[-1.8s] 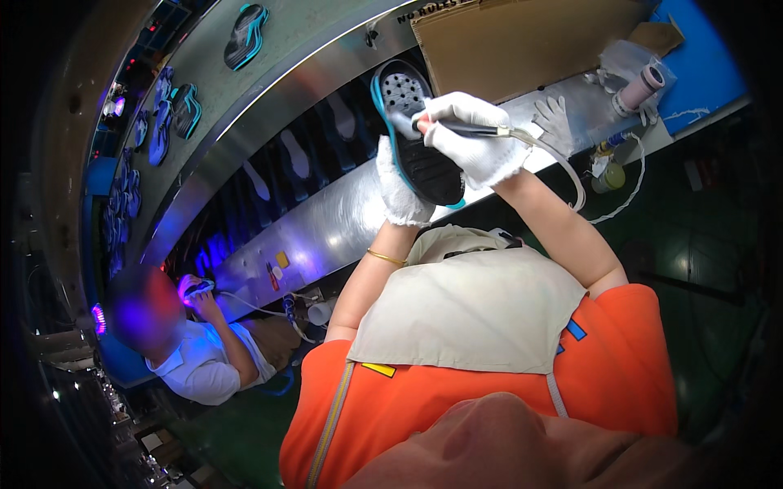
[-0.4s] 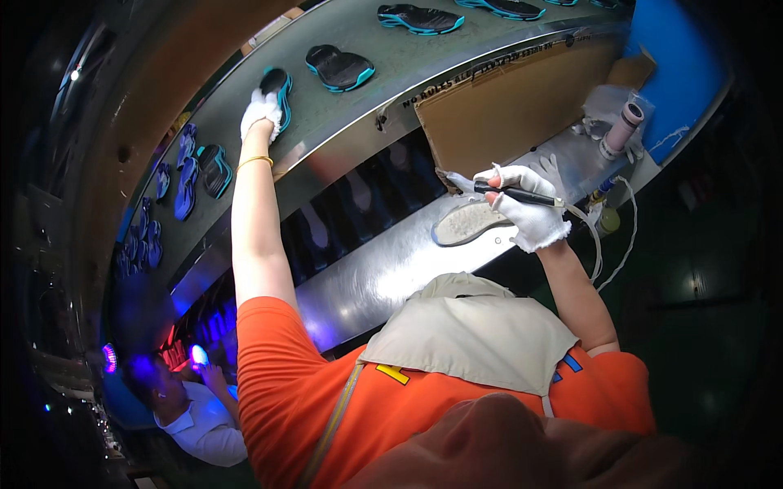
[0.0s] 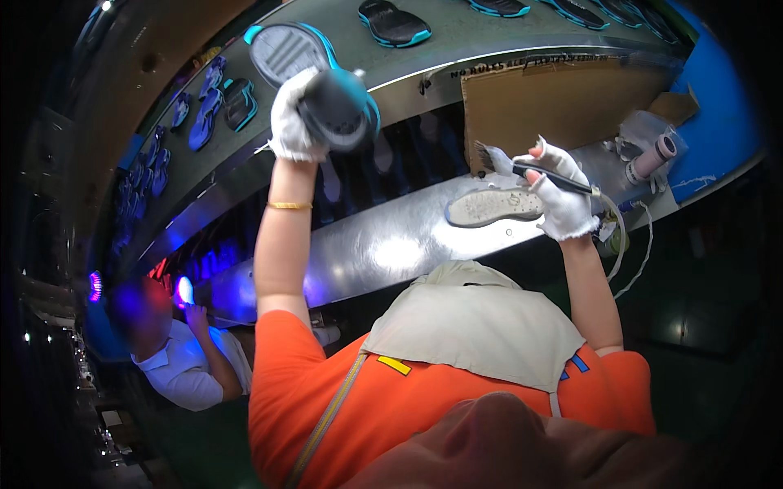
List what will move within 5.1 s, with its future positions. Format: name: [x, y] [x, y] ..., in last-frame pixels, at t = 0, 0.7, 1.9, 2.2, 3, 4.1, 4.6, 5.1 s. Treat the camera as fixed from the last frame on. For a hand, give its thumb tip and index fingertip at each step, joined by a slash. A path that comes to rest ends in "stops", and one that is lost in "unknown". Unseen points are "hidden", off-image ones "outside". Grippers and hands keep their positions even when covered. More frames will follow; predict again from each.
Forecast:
black glue brush with hose: [541, 174] [469, 202] [483, 223] [475, 223] [477, 218] [496, 189] [481, 184] [468, 227]
black and teal shoe sole: [313, 83] [447, 217] [415, 196] [390, 184] [426, 175] [378, 172] [446, 208] [421, 196]
left hand: [308, 77]/[333, 71] [391, 194]/[431, 175] [373, 195]/[438, 180] [337, 196]/[423, 159] [392, 156]/[434, 157] [309, 157]/[361, 126] [404, 181]/[447, 169] [373, 180]/[428, 168]
right hand: [529, 176]/[532, 154] [453, 204]/[455, 189] [462, 225]/[465, 220] [456, 230]/[457, 223] [457, 233]/[461, 225] [485, 202]/[482, 189] [464, 186]/[466, 175] [455, 234]/[454, 223]

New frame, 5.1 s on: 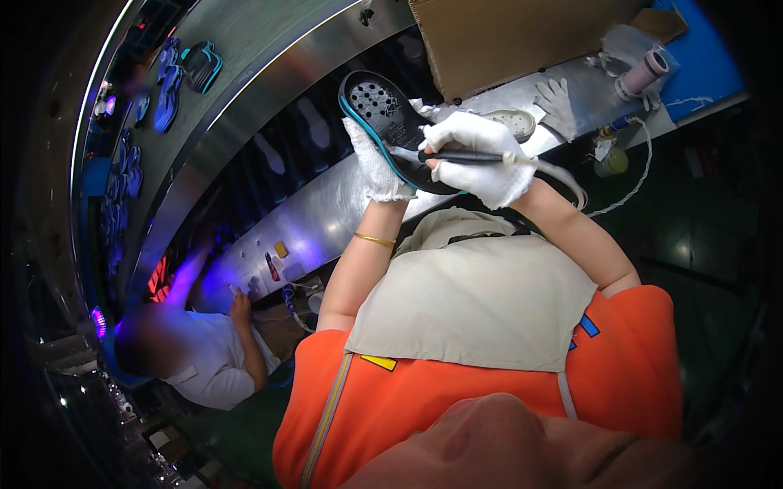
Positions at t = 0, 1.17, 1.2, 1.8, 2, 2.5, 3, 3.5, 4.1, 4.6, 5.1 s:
black glue brush with hose: [453, 156] [454, 147] [456, 142] [467, 158] [466, 147] [465, 143] [475, 133] [453, 142] [479, 76] [471, 103] [619, 102]
black and teal shoe sole: [394, 130] [362, 107] [364, 107] [396, 101] [396, 102] [423, 139] [412, 117] [389, 123] [396, 129] [387, 109] outside
left hand: [341, 123]/[399, 100] [323, 122]/[381, 82] [322, 122]/[382, 81] [345, 95]/[408, 80] [344, 89]/[407, 77] [404, 86]/[427, 103] [366, 83]/[421, 81] [357, 113]/[406, 92] [366, 114]/[416, 97] [356, 95]/[405, 79] outside
right hand: [438, 166]/[435, 154] [437, 155]/[434, 148] [439, 151]/[436, 143] [449, 180]/[444, 170] [455, 164]/[454, 152] [466, 169]/[453, 161] [459, 150]/[454, 145] [433, 151]/[429, 146] [452, 73]/[447, 63] [462, 107]/[449, 98] [606, 95]/[619, 78]

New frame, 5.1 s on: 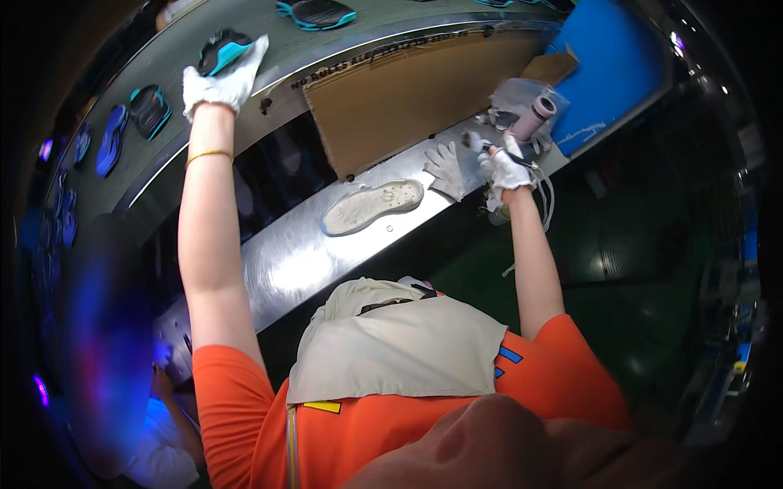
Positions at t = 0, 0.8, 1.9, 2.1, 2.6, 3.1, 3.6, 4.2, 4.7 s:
black glue brush with hose: [504, 154] [427, 159] [452, 164] [424, 167] [428, 178] [424, 175] [407, 157] [350, 189] [362, 203]
black and teal shoe sole: [149, 111] [149, 111] [149, 111] [149, 111] [149, 111] [196, 127] [274, 190] [331, 211] [323, 225]
left hand: [192, 64]/[233, 36] [307, 257]/[312, 256] [239, 155]/[239, 140] [200, 77]/[186, 63] [160, 99]/[154, 88] [195, 95]/[168, 94] [256, 169]/[297, 155] [278, 198]/[311, 175] [272, 193]/[320, 182]
right hand: [490, 151]/[505, 133] [417, 160]/[420, 137] [441, 167]/[446, 144] [413, 171]/[415, 141] [417, 182]/[421, 152] [411, 178]/[410, 153] [399, 162]/[396, 148] [334, 195]/[333, 178] [346, 214]/[345, 201]

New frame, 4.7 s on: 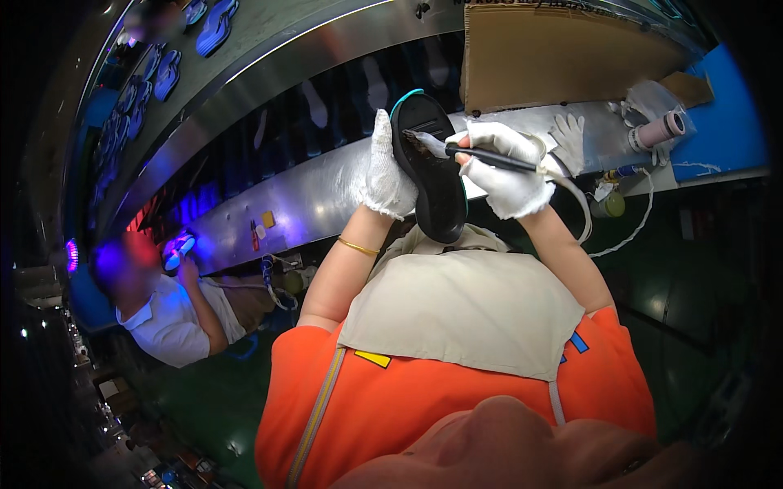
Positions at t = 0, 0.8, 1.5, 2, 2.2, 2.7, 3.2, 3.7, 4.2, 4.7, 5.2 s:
black glue brush with hose: [480, 154] [473, 167] [460, 153] [458, 160] [468, 148] [470, 153] [493, 132] [498, 129] [466, 153] stops
black and teal shoe sole: [429, 166] [400, 124] [373, 91] [414, 105] [410, 108] [401, 113] [405, 150] [429, 141] [407, 125] [397, 101] [391, 91]
left hand: [375, 113]/[434, 115] [348, 121]/[438, 104] [311, 108]/[407, 73] [391, 73]/[428, 86] [395, 70]/[425, 82] [397, 77]/[414, 76] [371, 123]/[413, 113] [379, 114]/[432, 108] [352, 103]/[419, 90] [346, 106]/[408, 79] [333, 104]/[396, 75]
right hand: [458, 161]/[462, 146] [450, 172]/[452, 161] [444, 165]/[445, 151] [448, 178]/[444, 169] [453, 162]/[451, 155] [462, 170]/[455, 162] [472, 135]/[473, 121] [475, 130]/[473, 112] [442, 156]/[442, 141] [444, 163]/[443, 149] [452, 163]/[451, 149]

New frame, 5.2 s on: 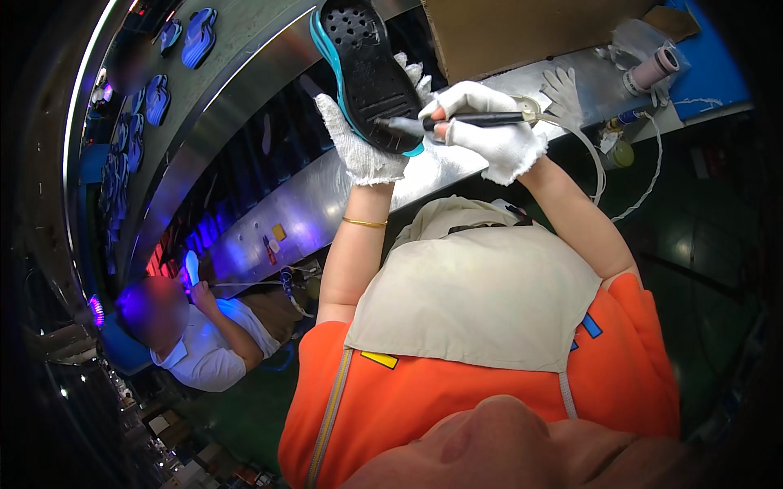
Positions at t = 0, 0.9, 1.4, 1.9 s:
black glue brush with hose: [458, 121] [451, 135] [469, 120] [465, 144]
black and teal shoe sole: [369, 76] [413, 75] [422, 112] [402, 79]
left hand: [315, 100]/[369, 59] [366, 56]/[413, 58] [409, 69]/[430, 90] [356, 82]/[411, 65]
right hand: [443, 132]/[438, 119] [442, 153]/[437, 142] [464, 146]/[454, 134] [439, 158]/[439, 153]

